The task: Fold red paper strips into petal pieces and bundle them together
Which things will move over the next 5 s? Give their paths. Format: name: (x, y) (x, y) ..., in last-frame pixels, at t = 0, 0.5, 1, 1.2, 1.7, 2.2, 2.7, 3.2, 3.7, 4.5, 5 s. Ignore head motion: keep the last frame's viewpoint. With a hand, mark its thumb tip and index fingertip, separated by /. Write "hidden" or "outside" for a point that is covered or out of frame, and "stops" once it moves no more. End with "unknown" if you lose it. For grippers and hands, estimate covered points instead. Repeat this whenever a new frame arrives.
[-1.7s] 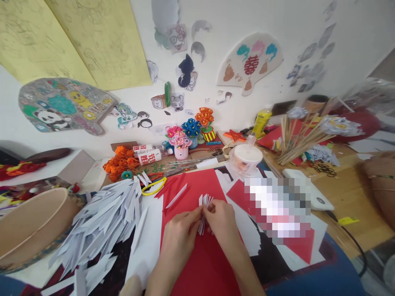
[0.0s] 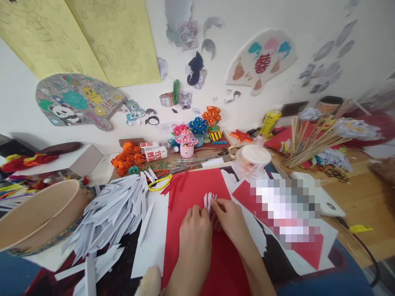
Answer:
bundle of folded red-and-white paper petals: (209, 205) (207, 208) (204, 237) (200, 248) (188, 264) (187, 272) (191, 261) (192, 241) (189, 223) (187, 221) (186, 221)
left hand: (201, 219)/(206, 219) (197, 222)/(204, 217) (201, 247)/(205, 237) (188, 245)/(194, 233) (171, 268)/(179, 272) (166, 287)/(182, 286) (189, 284)/(188, 229) (195, 230)/(196, 228) unknown
right hand: (211, 199)/(215, 217) (213, 209)/(215, 206) (194, 255)/(188, 236) (195, 243)/(184, 237) (197, 248)/(178, 245) (195, 254)/(173, 254) (181, 267)/(185, 269) (192, 244)/(191, 249) (188, 220)/(189, 231) (182, 223)/(179, 237) (187, 216)/(187, 232)

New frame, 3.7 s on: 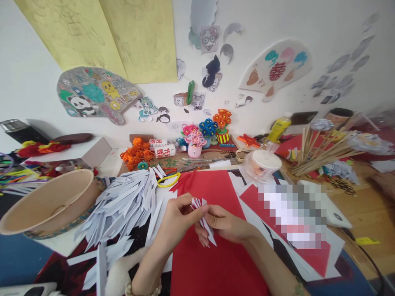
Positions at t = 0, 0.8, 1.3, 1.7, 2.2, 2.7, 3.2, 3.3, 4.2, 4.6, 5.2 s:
bundle of folded red-and-white paper petals: (203, 220) (200, 217) (200, 218) (202, 224) (197, 215) (194, 204) (200, 217) (207, 220) (211, 220) (212, 220) (215, 219)
right hand: (204, 216)/(202, 227) (197, 218)/(192, 232) (202, 212)/(199, 228) (207, 214)/(203, 234) (198, 210)/(195, 209) (197, 213)/(193, 218) (210, 217)/(208, 222) (212, 218)/(209, 223) (226, 219)/(213, 214) (226, 222)/(213, 216) (222, 221)/(216, 218)

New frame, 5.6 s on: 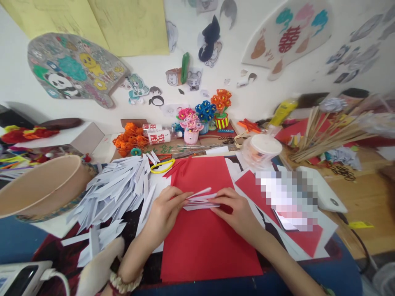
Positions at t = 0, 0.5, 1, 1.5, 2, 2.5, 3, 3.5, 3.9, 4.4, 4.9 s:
bundle of folded red-and-white paper petals: (199, 201) (202, 208) (206, 207) (205, 206) (208, 206) (203, 188) (192, 187) (187, 189) (193, 180) (196, 186) (202, 183)
left hand: (185, 201)/(196, 196) (192, 209)/(193, 211) (194, 206)/(197, 209) (196, 207)/(199, 203) (198, 209)/(200, 210) (200, 199)/(202, 196) (193, 198)/(196, 187) (189, 198)/(189, 190) (182, 187)/(186, 183) (188, 194)/(189, 191) (188, 196)/(192, 193)
right hand: (214, 206)/(209, 204) (212, 207)/(209, 205) (215, 209)/(207, 206) (213, 208)/(207, 207) (213, 206)/(210, 207) (206, 179)/(204, 179) (195, 172)/(198, 178) (193, 174)/(196, 181) (204, 174)/(202, 175) (205, 181)/(205, 177) (202, 182)/(197, 172)

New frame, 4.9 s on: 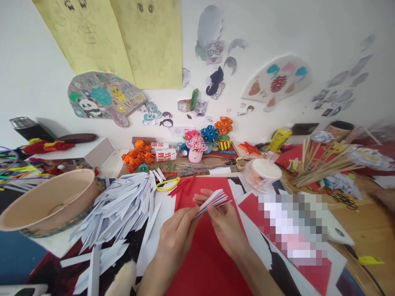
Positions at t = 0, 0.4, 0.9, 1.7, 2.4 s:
right hand: (211, 203)/(206, 192) (209, 202)/(203, 195) (209, 201)/(202, 201) (212, 201)/(207, 200) (211, 203)/(205, 202)

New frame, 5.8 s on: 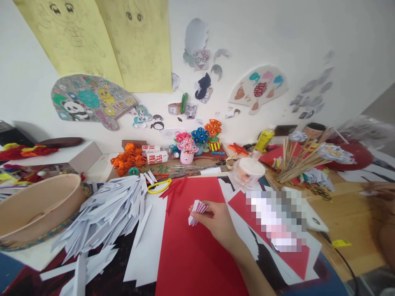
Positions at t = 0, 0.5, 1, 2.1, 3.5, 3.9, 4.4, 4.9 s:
bundle of folded red-and-white paper petals: (197, 212) (196, 212) (196, 212) (203, 210) (201, 203) (202, 207) (203, 203) (202, 204)
right hand: (191, 213)/(190, 209) (191, 213)/(189, 210) (191, 215)/(189, 213) (198, 218)/(192, 220) (203, 204)/(197, 198) (204, 205)/(204, 200) (205, 203)/(202, 198) (206, 199)/(202, 196)

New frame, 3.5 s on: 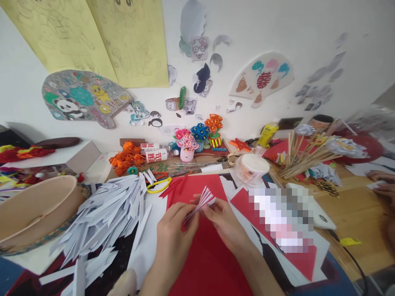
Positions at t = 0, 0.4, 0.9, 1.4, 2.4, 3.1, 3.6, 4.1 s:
bundle of folded red-and-white paper petals: (201, 204) (202, 208) (204, 204) (203, 205) (193, 214) (191, 217) (197, 209) (197, 207)
left hand: (194, 212)/(198, 211) (200, 217)/(201, 211) (194, 217)/(197, 213) (190, 216)/(196, 213) (183, 216)/(187, 219) (184, 219)/(187, 220) (199, 200)/(197, 196) (217, 158)/(215, 154)
right hand: (203, 205)/(197, 198) (205, 206)/(204, 201) (205, 205)/(202, 198) (207, 199)/(203, 196) (198, 215)/(191, 210) (198, 216)/(194, 219) (206, 207)/(201, 212) (209, 204)/(204, 211)

